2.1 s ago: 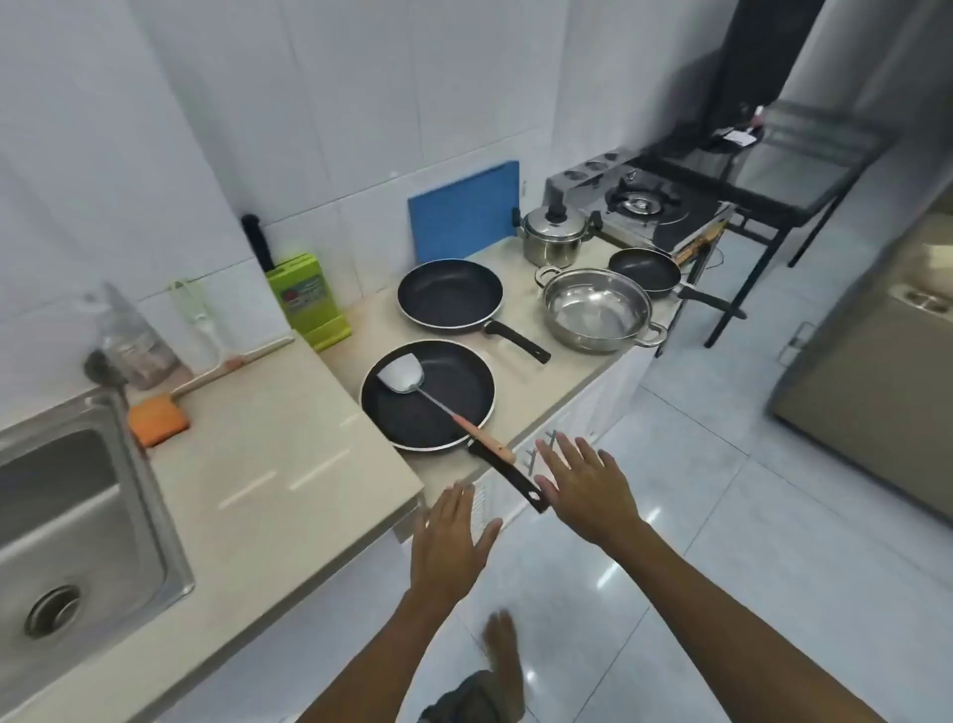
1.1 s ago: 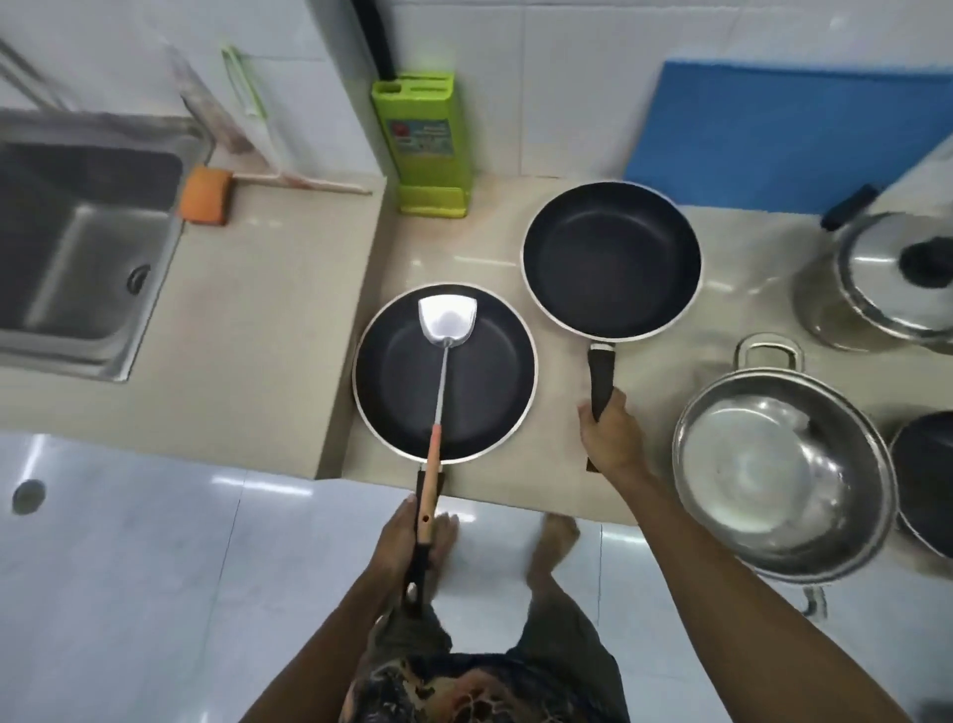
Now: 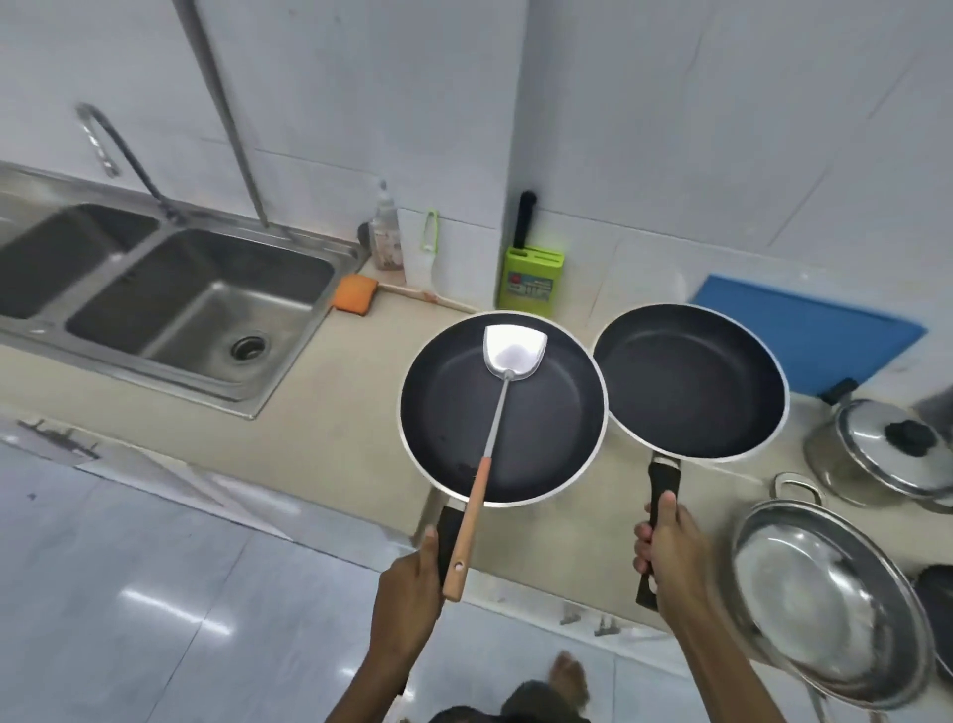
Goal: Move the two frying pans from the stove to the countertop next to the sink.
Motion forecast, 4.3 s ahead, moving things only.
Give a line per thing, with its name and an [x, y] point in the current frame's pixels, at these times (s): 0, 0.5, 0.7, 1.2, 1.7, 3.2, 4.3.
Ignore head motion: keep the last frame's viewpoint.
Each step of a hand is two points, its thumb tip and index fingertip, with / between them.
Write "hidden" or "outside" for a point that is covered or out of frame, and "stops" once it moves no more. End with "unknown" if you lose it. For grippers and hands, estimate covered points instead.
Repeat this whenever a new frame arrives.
large black frying pan: [503, 408] [102, 426] outside outside outside outside outside
metal spatula with wooden handle: [491, 440] [122, 458] outside outside outside outside outside
large black frying pan: [689, 382] [401, 324] [249, 326] outside outside outside outside
left hand: [431, 526]/[444, 589] [22, 598]/[87, 648] outside outside outside outside outside
right hand: [668, 493]/[643, 513] [378, 454]/[368, 482] [238, 439]/[235, 469] outside outside outside outside

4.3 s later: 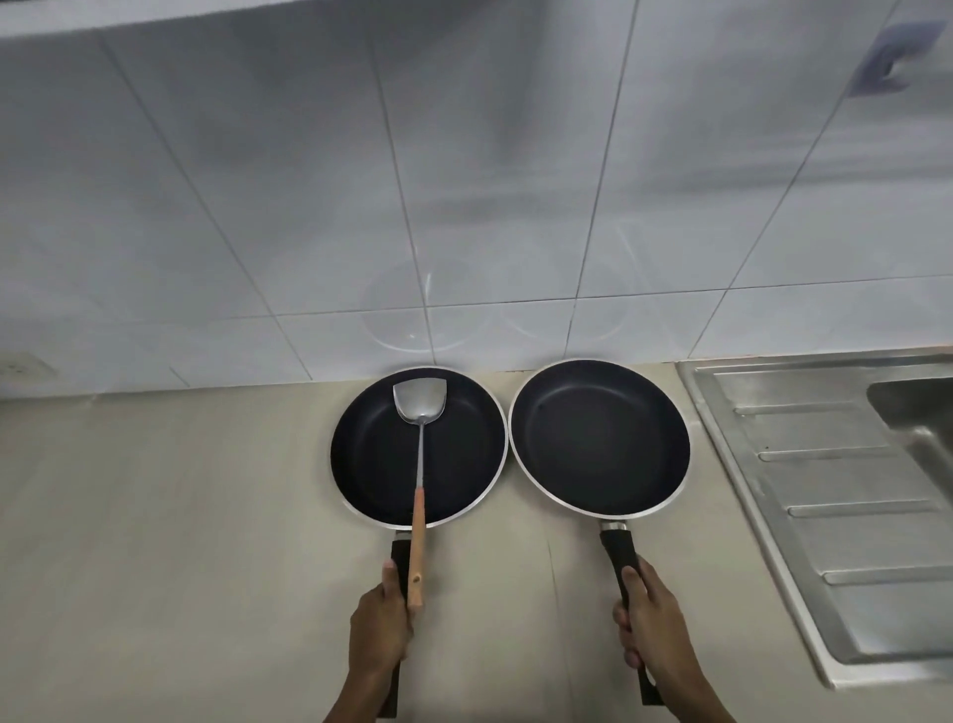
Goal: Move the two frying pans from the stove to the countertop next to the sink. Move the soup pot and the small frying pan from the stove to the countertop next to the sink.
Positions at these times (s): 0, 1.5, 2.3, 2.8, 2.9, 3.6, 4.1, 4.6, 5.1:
large black frying pan: [418, 447] [423, 442] [666, 475] stops
left hand: [390, 565]/[409, 608] [392, 654]/[408, 712] outside outside outside outside outside outside outside
right hand: [632, 572]/[617, 558] [635, 646]/[626, 671] outside outside outside outside outside outside outside

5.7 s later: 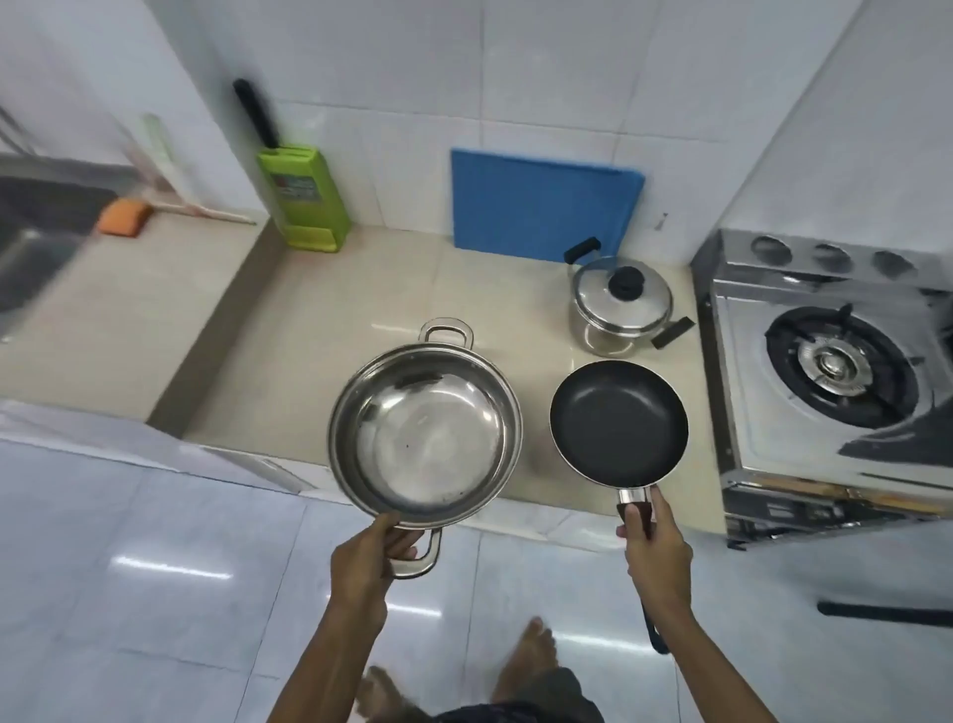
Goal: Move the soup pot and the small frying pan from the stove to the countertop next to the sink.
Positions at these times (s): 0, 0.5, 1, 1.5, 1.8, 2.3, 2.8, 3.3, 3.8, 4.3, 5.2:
open steel soup pot: [426, 435] [3, 497] outside outside outside outside outside outside outside outside outside
small black frying pan: [619, 425] [237, 425] outside outside outside outside outside outside outside outside outside
left hand: [405, 517]/[408, 521] [2, 603]/[22, 597] outside outside outside outside outside outside outside outside outside
right hand: [630, 509]/[647, 486] [272, 508]/[298, 450] outside outside outside outside outside outside outside outside outside

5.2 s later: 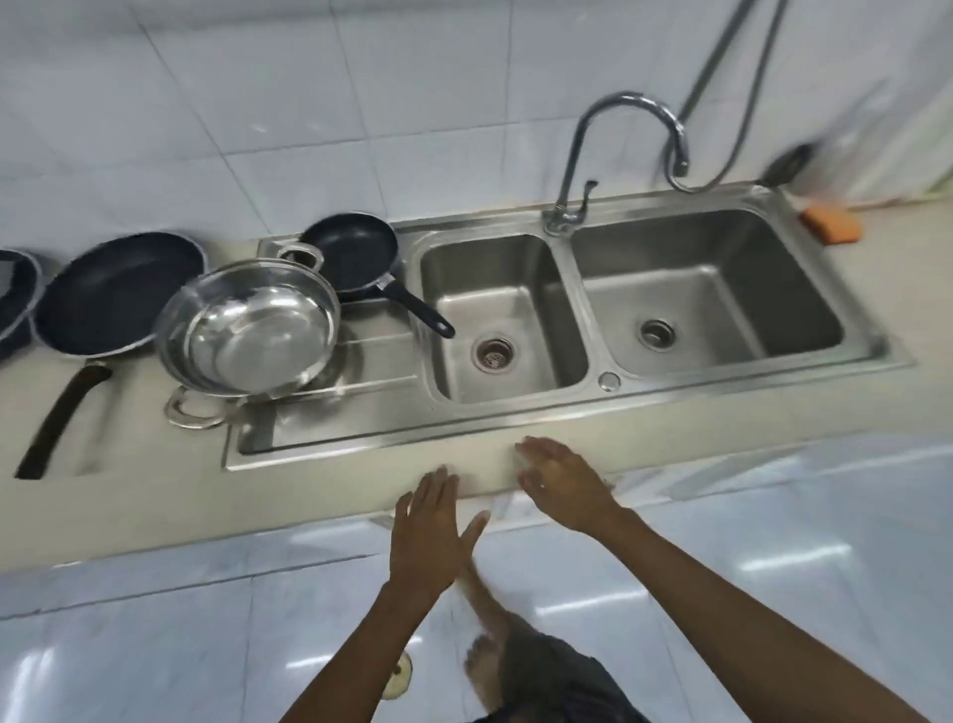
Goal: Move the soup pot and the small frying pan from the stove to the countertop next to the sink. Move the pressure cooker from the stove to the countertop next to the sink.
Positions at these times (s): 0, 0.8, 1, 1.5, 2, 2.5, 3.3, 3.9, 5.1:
left hand: [483, 510]/[453, 472] outside outside outside outside outside outside outside outside
right hand: [524, 477]/[524, 447] outside outside outside outside outside outside outside outside

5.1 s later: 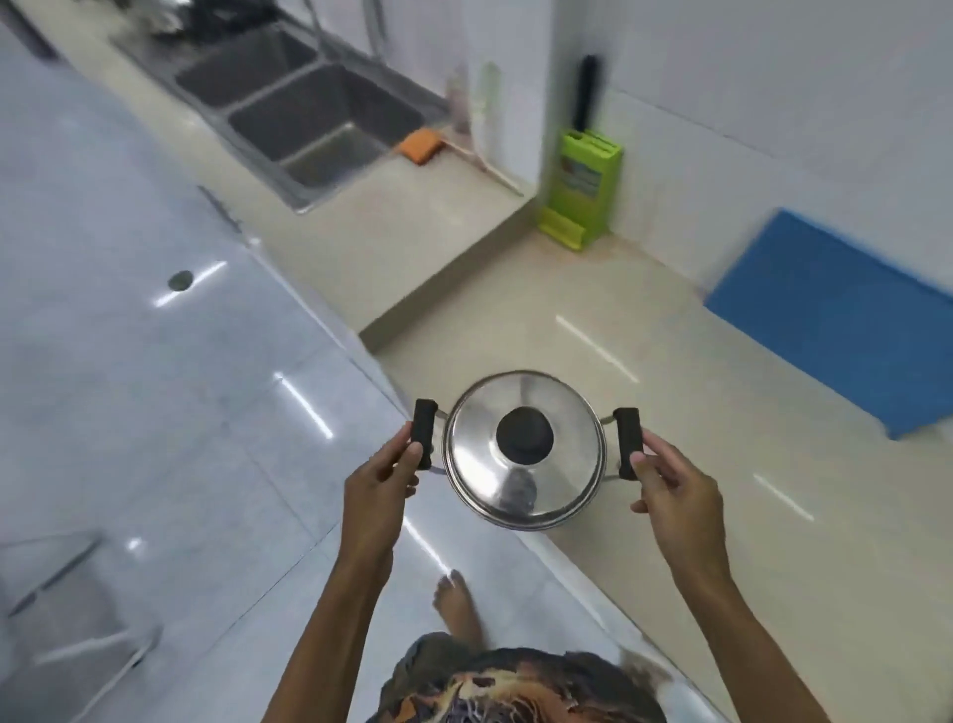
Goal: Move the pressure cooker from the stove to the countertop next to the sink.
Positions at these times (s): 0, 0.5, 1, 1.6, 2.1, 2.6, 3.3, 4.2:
lidded steel pressure cooker with black handles: [524, 449] [145, 351] outside outside [4, 38] [14, 5] [45, 10] [47, 7]
left hand: [414, 444]/[409, 422] outside outside outside outside outside outside outside
right hand: [637, 457]/[637, 429] [211, 273]/[209, 258] [22, 138]/[19, 132] outside outside outside outside outside

